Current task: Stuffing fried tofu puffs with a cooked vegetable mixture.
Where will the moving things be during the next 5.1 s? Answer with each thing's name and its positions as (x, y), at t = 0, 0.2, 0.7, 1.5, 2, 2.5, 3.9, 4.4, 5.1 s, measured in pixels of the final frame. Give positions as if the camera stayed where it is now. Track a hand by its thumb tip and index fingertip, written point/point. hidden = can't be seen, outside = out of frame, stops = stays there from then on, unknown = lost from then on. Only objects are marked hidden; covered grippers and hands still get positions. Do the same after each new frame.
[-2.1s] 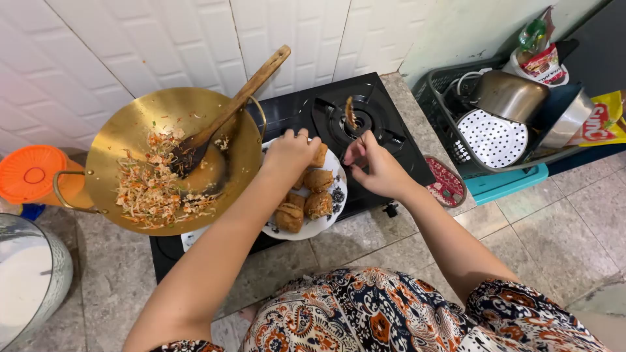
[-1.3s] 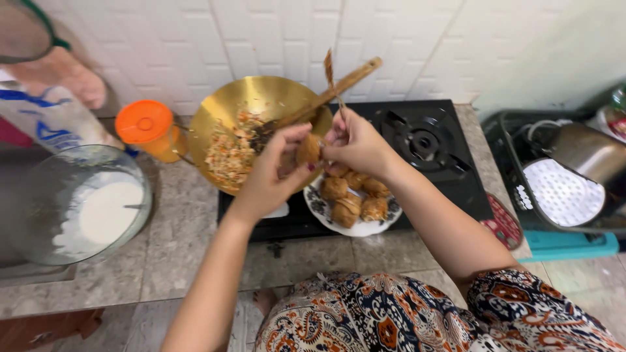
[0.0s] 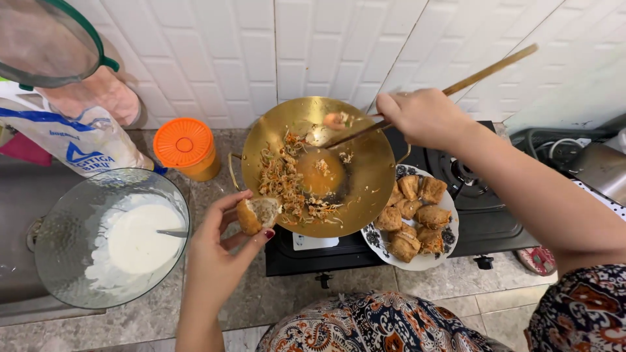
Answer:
wooden spatula: (425, 102) (433, 117) (421, 122) (409, 152) (409, 159) (395, 157) stops
copper-colored metal spoon: (360, 118) (365, 131) (449, 68) (427, 113) (421, 113) (341, 137) (309, 201) (343, 185) (319, 195)
fried tofu puff: (258, 214) (264, 213) (268, 212) (284, 210) (278, 207) (254, 201) (250, 198) (255, 196) (258, 193)
left hand: (268, 234)/(247, 195) (274, 232)/(255, 194) (275, 233)/(258, 194) (292, 229)/(277, 191) (287, 226)/(271, 189) (265, 220)/(245, 184) (263, 216)/(239, 181) (268, 214)/(244, 177) (270, 212)/(247, 176)
right hand: (400, 118)/(392, 107) (398, 130)/(394, 120) (422, 127)/(441, 108) (394, 153)/(421, 146) (394, 154)/(423, 145) (366, 150)/(364, 139) (320, 210)/(317, 215) (360, 191)/(365, 192) (329, 196)/(319, 194)

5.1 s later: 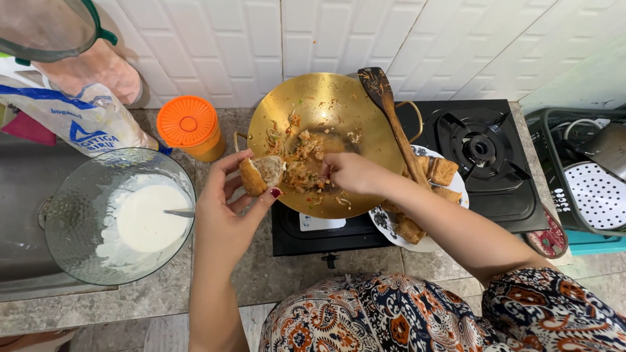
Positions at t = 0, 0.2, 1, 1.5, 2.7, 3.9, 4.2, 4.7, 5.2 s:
copper-colored metal spoon: (324, 176) (317, 175) (353, 130) (345, 146) (350, 141) (360, 95) (356, 102) (342, 113) (357, 138)
fried tofu puff: (261, 174) (259, 174) (296, 152) (308, 145) (306, 143) (346, 122) (341, 133) (327, 148) (321, 145)
left hand: (273, 194)/(250, 157) (273, 194)/(248, 157) (307, 169)/(287, 135) (319, 159)/(299, 129) (319, 165)/(297, 123) (297, 160)/(294, 154) (330, 161)/(321, 126) (330, 147)/(332, 131) (331, 159)/(325, 128)
right hand: (334, 177)/(324, 176) (333, 184)/(325, 181) (379, 132)/(366, 135) (363, 157)/(359, 147) (380, 148)/(367, 140) (350, 132)/(356, 118) (349, 140)/(354, 123) (359, 127)/(348, 124) (389, 141)/(372, 132)

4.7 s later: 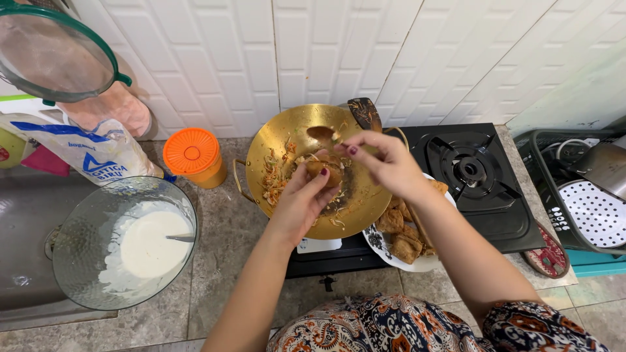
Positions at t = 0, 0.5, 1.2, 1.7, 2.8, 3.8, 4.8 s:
copper-colored metal spoon: (335, 141) (348, 163) (329, 199) (319, 206) (346, 161) (350, 137) (376, 139)
fried tofu puff: (322, 173) (316, 171) (271, 147) (279, 155) (320, 167) (328, 164) (362, 161)
left hand: (324, 172)/(326, 157) (325, 183)/(320, 155) (269, 163)/(274, 139) (265, 152)/(278, 149) (303, 167)/(318, 160) (319, 173)/(315, 155) (307, 184)/(302, 174)
right hand: (350, 153)/(341, 151) (377, 165)/(362, 158) (345, 205)/(334, 198) (335, 204)/(323, 202) (377, 170)/(355, 158) (335, 172)/(339, 158) (372, 167)/(375, 154)

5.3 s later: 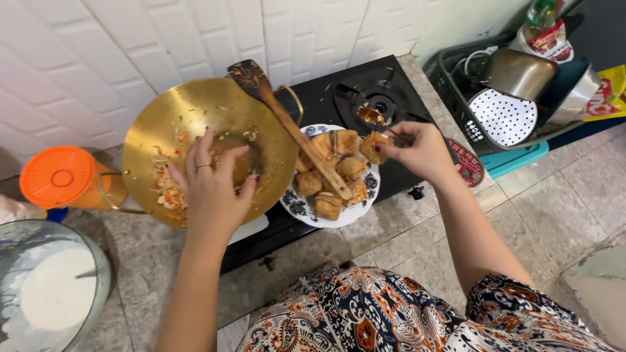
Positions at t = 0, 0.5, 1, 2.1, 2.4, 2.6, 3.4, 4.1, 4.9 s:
copper-colored metal spoon: (385, 126) (398, 127) (378, 120) (203, 143) (159, 140) (197, 143) (217, 208) (205, 203) (201, 157)
fried tofu puff: (376, 148) (385, 148) (371, 141) (340, 156) stops
fried tofu puff: (345, 142) (350, 141) (366, 110) (204, 152) (169, 164) (131, 178) (116, 172) (124, 175) (206, 162)
left hand: (253, 179)/(243, 153) (355, 140)/(361, 121) (373, 129)/(369, 97) (194, 174)/(182, 158) (158, 187)/(149, 164) (112, 196)/(103, 180) (80, 183)/(66, 181) (96, 183)/(83, 181) (183, 165)/(174, 163)
right hand: (380, 150)/(385, 144) (392, 145)/(397, 144) (375, 138)/(380, 136) (214, 165)/(214, 163) (171, 157)/(180, 162) (213, 142)/(213, 143) (230, 204)/(222, 206) (219, 195)/(206, 196) (222, 153)/(211, 156)

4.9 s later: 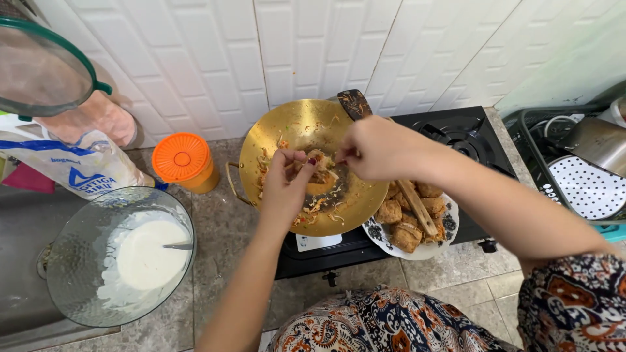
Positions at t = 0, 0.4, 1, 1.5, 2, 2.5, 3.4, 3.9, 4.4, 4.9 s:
copper-colored metal spoon: (337, 161) (321, 152) (338, 145) (351, 144) (352, 133) (345, 157) (348, 157) (341, 116) (402, 124) (519, 158)
fried tofu puff: (317, 166) (319, 162) (318, 163) (318, 161) (316, 161) (317, 162) (319, 173) (312, 151) (384, 145) (482, 175)
fried tofu puff: (409, 178) (409, 178) (409, 178) (409, 178) (409, 178) (409, 178) (409, 178) (409, 178) (409, 178) (419, 170)
left hand: (312, 165)/(303, 161) (311, 164)/(306, 163) (304, 162)/(300, 161) (305, 163)/(299, 161) (303, 168)/(297, 162) (305, 167)/(299, 162) (325, 187)/(315, 163) (304, 155)/(309, 142) (307, 188)/(298, 179) (433, 167)/(436, 166)
right hand: (358, 162)/(344, 162) (346, 145)/(346, 141) (374, 140)/(361, 138) (392, 138)/(376, 136) (385, 130)/(371, 129) (379, 162)/(358, 155) (386, 158)/(367, 152) (334, 171)/(325, 127) (396, 153)/(402, 143) (499, 175)/(501, 174)

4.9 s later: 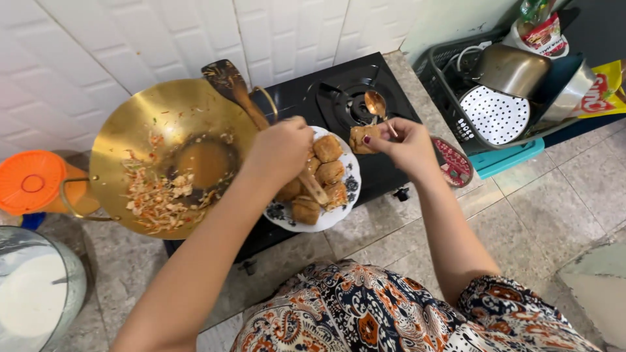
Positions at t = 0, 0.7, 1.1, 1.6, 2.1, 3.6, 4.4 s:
copper-colored metal spoon: (384, 117) (372, 122) (305, 142) (216, 148) (120, 136) (58, 142) (138, 145)
fried tofu puff: (366, 139) (351, 143) (308, 162) (323, 150) stops
fried tofu puff: (304, 147) (325, 122) (226, 180) (206, 187) (132, 187) (80, 179) outside
left hand: (303, 144)/(305, 143) (318, 126)/(306, 123) (232, 178)/(228, 178) (206, 190)/(182, 179) (137, 227)/(102, 164) (65, 195)/(84, 168) outside
right hand: (369, 139)/(374, 136) (361, 146)/(363, 137) (310, 159)/(316, 149) (219, 186)/(211, 168) (144, 157)/(149, 162) (74, 174)/(97, 160) (166, 145)/(148, 145)

